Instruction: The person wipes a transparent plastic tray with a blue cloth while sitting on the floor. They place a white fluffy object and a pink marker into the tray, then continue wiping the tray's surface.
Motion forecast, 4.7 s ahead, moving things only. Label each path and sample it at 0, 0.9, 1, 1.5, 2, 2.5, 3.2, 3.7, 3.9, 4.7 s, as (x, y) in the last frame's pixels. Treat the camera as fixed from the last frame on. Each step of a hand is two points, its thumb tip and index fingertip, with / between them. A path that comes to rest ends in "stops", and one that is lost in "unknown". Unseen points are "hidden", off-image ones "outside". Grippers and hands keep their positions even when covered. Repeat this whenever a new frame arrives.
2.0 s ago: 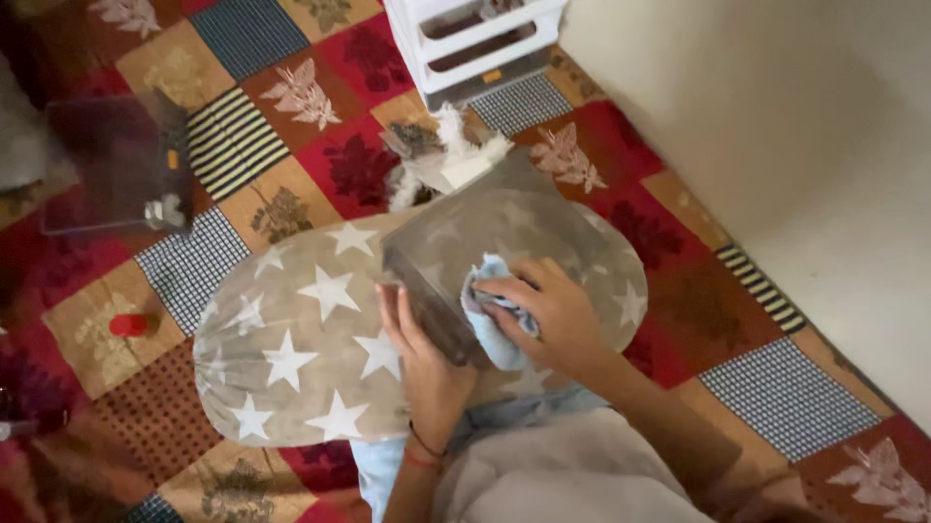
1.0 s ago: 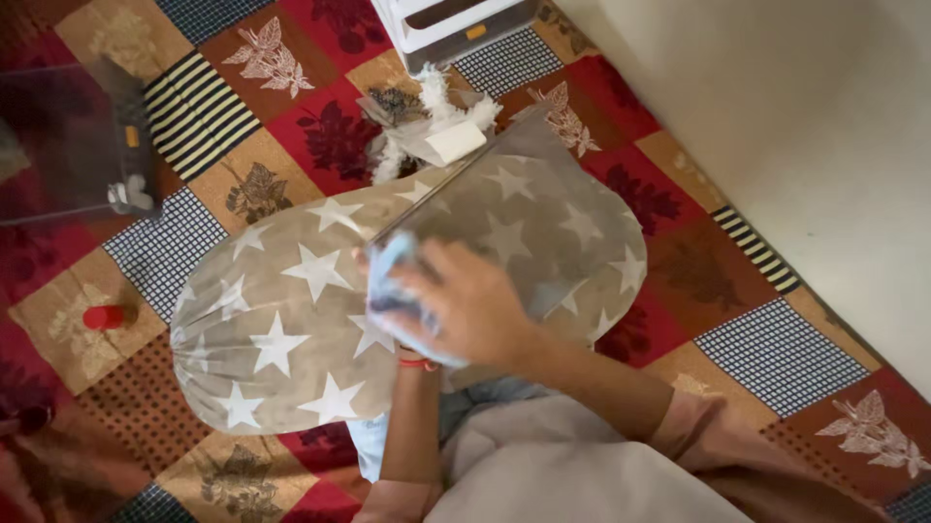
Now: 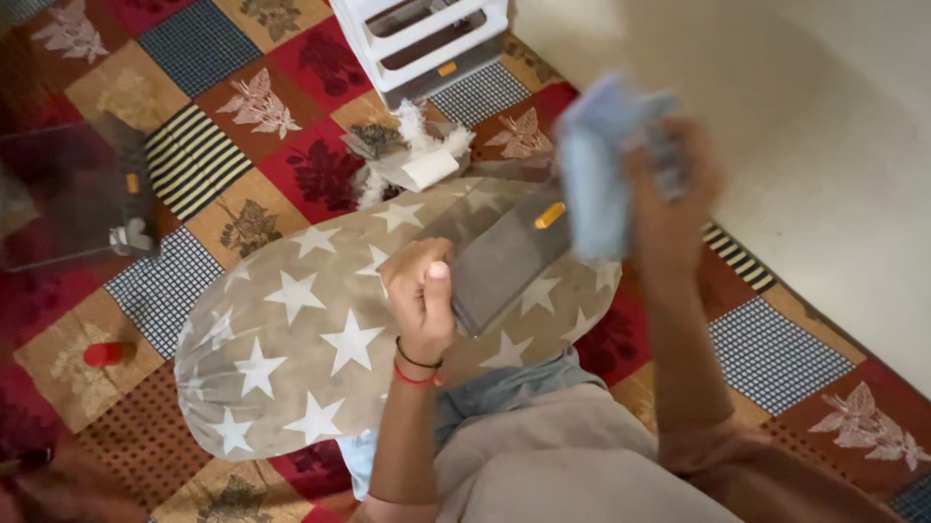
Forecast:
transparent grey plastic tray: (512, 240) (519, 203) (498, 232) (493, 226) (516, 220) (500, 209) (513, 202) (524, 248) (498, 260) (493, 260)
light blue cloth: (608, 167) (507, 231) (584, 151) (587, 140) (537, 312) (522, 319) (526, 308) (424, 321) (526, 217) (558, 185)
left hand: (442, 256)/(446, 266) (417, 267)/(441, 254) (431, 287)/(443, 267) (450, 279)/(443, 295) (470, 282)/(466, 298) (471, 276)/(472, 299) (376, 279)/(448, 278) (405, 225)/(421, 249) (394, 232)/(412, 254) (374, 239)/(404, 267)
right hand: (627, 146)/(652, 130) (538, 236)/(532, 217) (594, 130)/(607, 112) (603, 114)/(613, 101) (546, 304)/(553, 285) (522, 320)/(525, 292) (545, 310)/(556, 292) (443, 318)/(438, 303) (536, 219)/(528, 197) (558, 188)/(559, 154)

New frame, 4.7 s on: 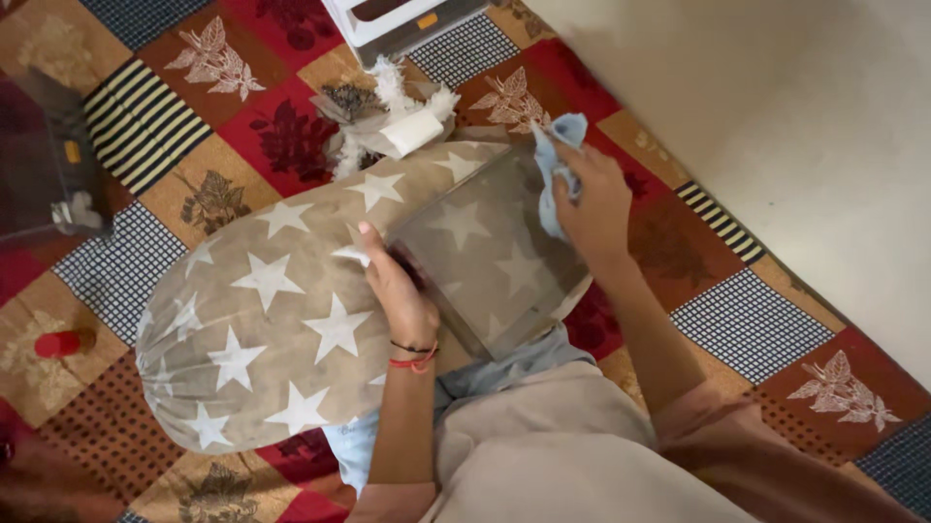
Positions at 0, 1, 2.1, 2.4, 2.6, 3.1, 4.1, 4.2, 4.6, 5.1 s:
transparent grey plastic tray: (487, 250) (496, 248) (516, 233) (493, 266) (501, 264) (504, 273) (509, 281) (506, 272) (494, 291) (553, 225)
light blue cloth: (556, 171) (467, 208) (387, 271) (542, 154) (577, 141) (574, 163) (614, 163) (651, 168) (597, 256) (747, 231)
left hand: (361, 229)/(394, 259) (349, 231)/(393, 243) (363, 261)/(392, 226) (369, 237)/(402, 222) (360, 242)/(392, 268) (363, 250)/(392, 285) (350, 259)/(382, 302) (350, 257)/(379, 292) (347, 256)/(384, 295) (369, 261)/(387, 218)
right hand: (555, 174)/(557, 138) (489, 224)/(469, 200) (409, 278)/(379, 247) (542, 159)/(539, 134) (583, 126)/(581, 111) (563, 144)/(560, 142) (616, 160)/(618, 137) (653, 165)/(657, 138) (584, 341)/(590, 167) (687, 315)/(734, 124)

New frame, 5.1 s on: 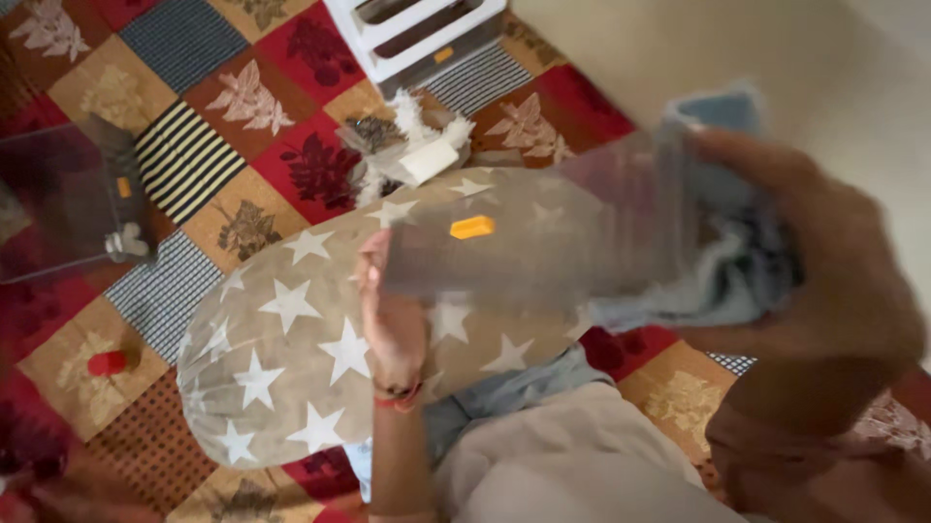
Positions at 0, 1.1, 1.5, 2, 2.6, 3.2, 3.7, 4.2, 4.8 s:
transparent grey plastic tray: (538, 232) (572, 232) (553, 199) (545, 202) (538, 228) (539, 228) (539, 231) (534, 232) (530, 236)
light blue cloth: (720, 232) (659, 152) (576, 233) (528, 274) (640, 167) (685, 143) (683, 145) (676, 142) (679, 133)
left hand: (367, 272)/(385, 231) (506, 270)/(526, 272) (453, 250)/(489, 288) (424, 261)/(464, 304) (465, 246)/(498, 292) (483, 258)/(509, 300) (474, 265)/(504, 308) (461, 271)/(496, 306) (461, 275)/(491, 311)
right hand: (669, 319)/(698, 129) (665, 170)/(686, 163) (589, 265)/(605, 240) (552, 294)/(571, 277) (637, 178)/(657, 170) (684, 146)/(702, 152) (680, 158)/(694, 162) (668, 166)/(686, 167) (683, 137)/(695, 137)

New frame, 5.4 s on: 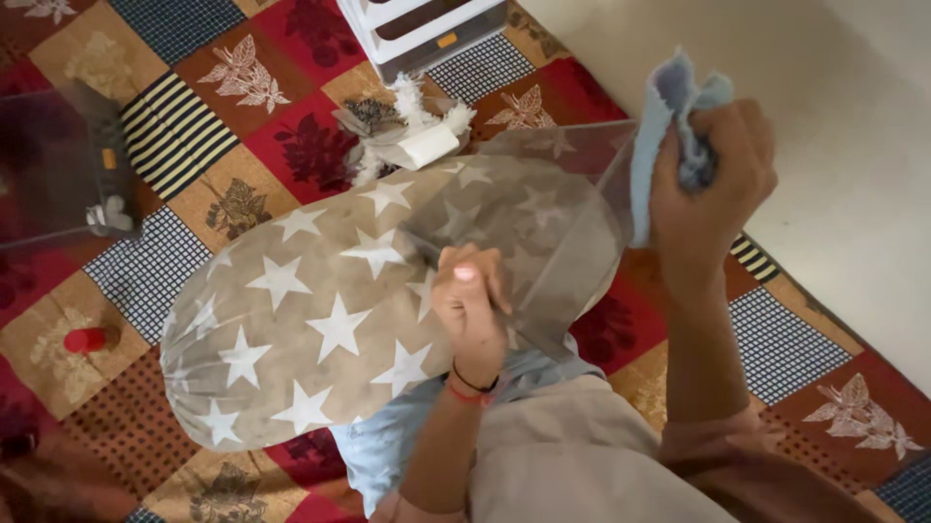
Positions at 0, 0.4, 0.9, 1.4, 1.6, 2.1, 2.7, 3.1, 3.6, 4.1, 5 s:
transparent grey plastic tray: (531, 225) (540, 196) (536, 259) (481, 260) (476, 263) (508, 252) (516, 248) (546, 217) (494, 245) (512, 237) (532, 197)
light blue cloth: (669, 138) (534, 262) (656, 157) (573, 181) (545, 183) (598, 149) (597, 164) (453, 329) (524, 213) (603, 153) (491, 262)
left hand: (465, 266)/(493, 310) (417, 269)/(462, 305) (299, 355)/(398, 355) (351, 255)/(378, 275) (384, 297)/(394, 270) (406, 311)/(425, 288) (400, 295)/(441, 290) (412, 274)/(451, 290) (387, 277)/(434, 263) (380, 276)/(425, 264) (369, 278)/(419, 263)
right hand: (674, 142)/(690, 144) (544, 279)/(569, 270) (651, 151)/(678, 128) (570, 194)/(582, 158) (549, 200)/(563, 179) (596, 158)/(596, 140) (599, 139)/(606, 131) (457, 328)/(470, 310) (534, 209)/(537, 200) (605, 116)/(618, 112) (501, 271)/(506, 267)

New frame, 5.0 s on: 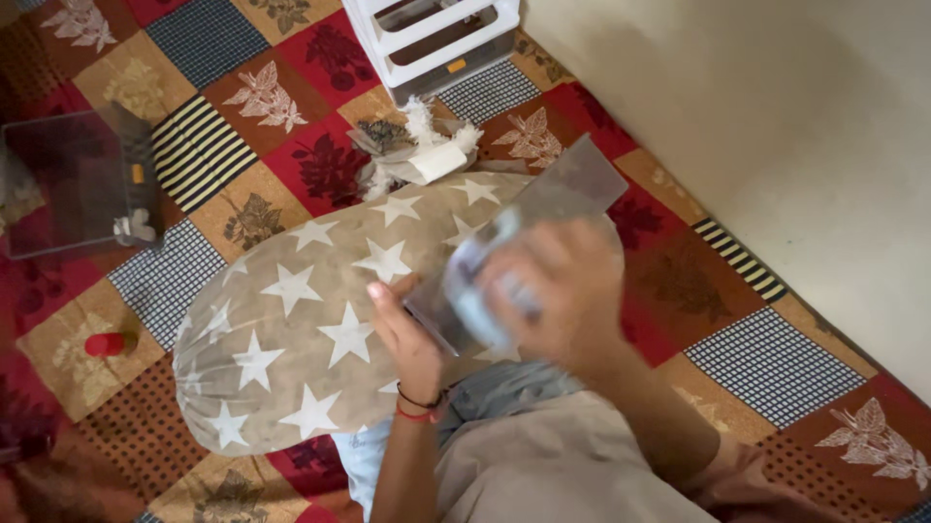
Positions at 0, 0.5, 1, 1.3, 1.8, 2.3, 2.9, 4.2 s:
transparent grey plastic tray: (531, 218) (512, 264) (506, 261) (531, 234) (504, 266) (512, 264) (519, 261) (503, 256)
light blue cloth: (487, 279) (586, 213) (584, 206) (452, 318) (570, 212) (604, 197) (603, 192) (582, 189)
left hand: (373, 293)/(421, 280) (403, 298)/(436, 290) (402, 290)/(440, 286) (391, 292)/(431, 306) (388, 296)/(425, 286) (400, 293)/(443, 296) (406, 291)/(445, 285) (407, 295)/(411, 274)
right hand: (497, 288)/(501, 284) (580, 196)/(585, 193) (592, 184)/(594, 182) (470, 323)/(472, 314) (571, 197)/(577, 195) (600, 175)/(604, 172) (606, 174)/(612, 171) (589, 158)/(587, 154)

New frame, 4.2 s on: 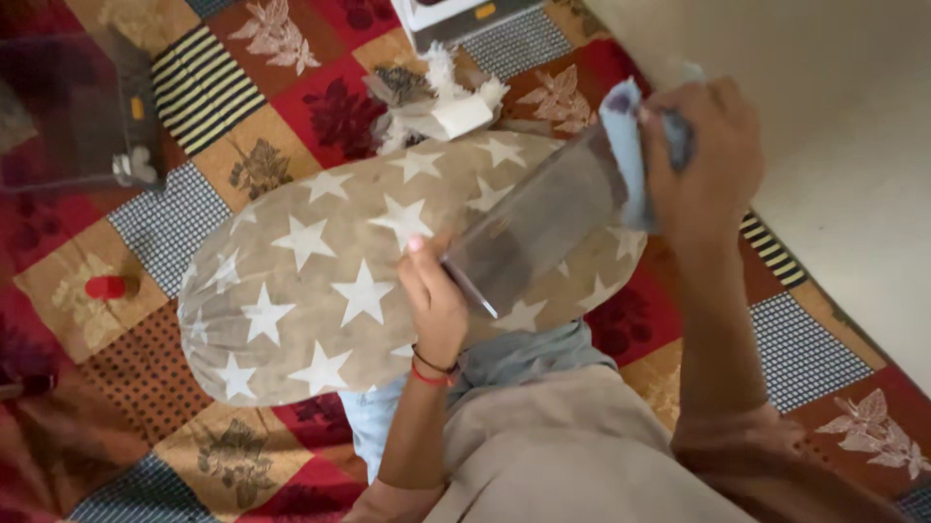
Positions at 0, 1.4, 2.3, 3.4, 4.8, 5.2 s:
transparent grey plastic tray: (535, 221) (525, 209) (562, 182) (568, 187) (414, 251) (409, 253)
light blue cloth: (636, 150) (523, 209) (504, 238) (475, 269) (519, 285) (482, 301)
left hand: (434, 256)/(437, 235) (394, 255)/(438, 243) (407, 251)/(446, 246) (396, 251)/(450, 243) (450, 359)/(411, 347) (387, 318)/(359, 280)
right hand: (647, 115)/(645, 110) (552, 201)/(553, 190) (522, 224)/(527, 214) (490, 253)/(496, 249) (521, 267)/(517, 259) (477, 284)/(483, 277)

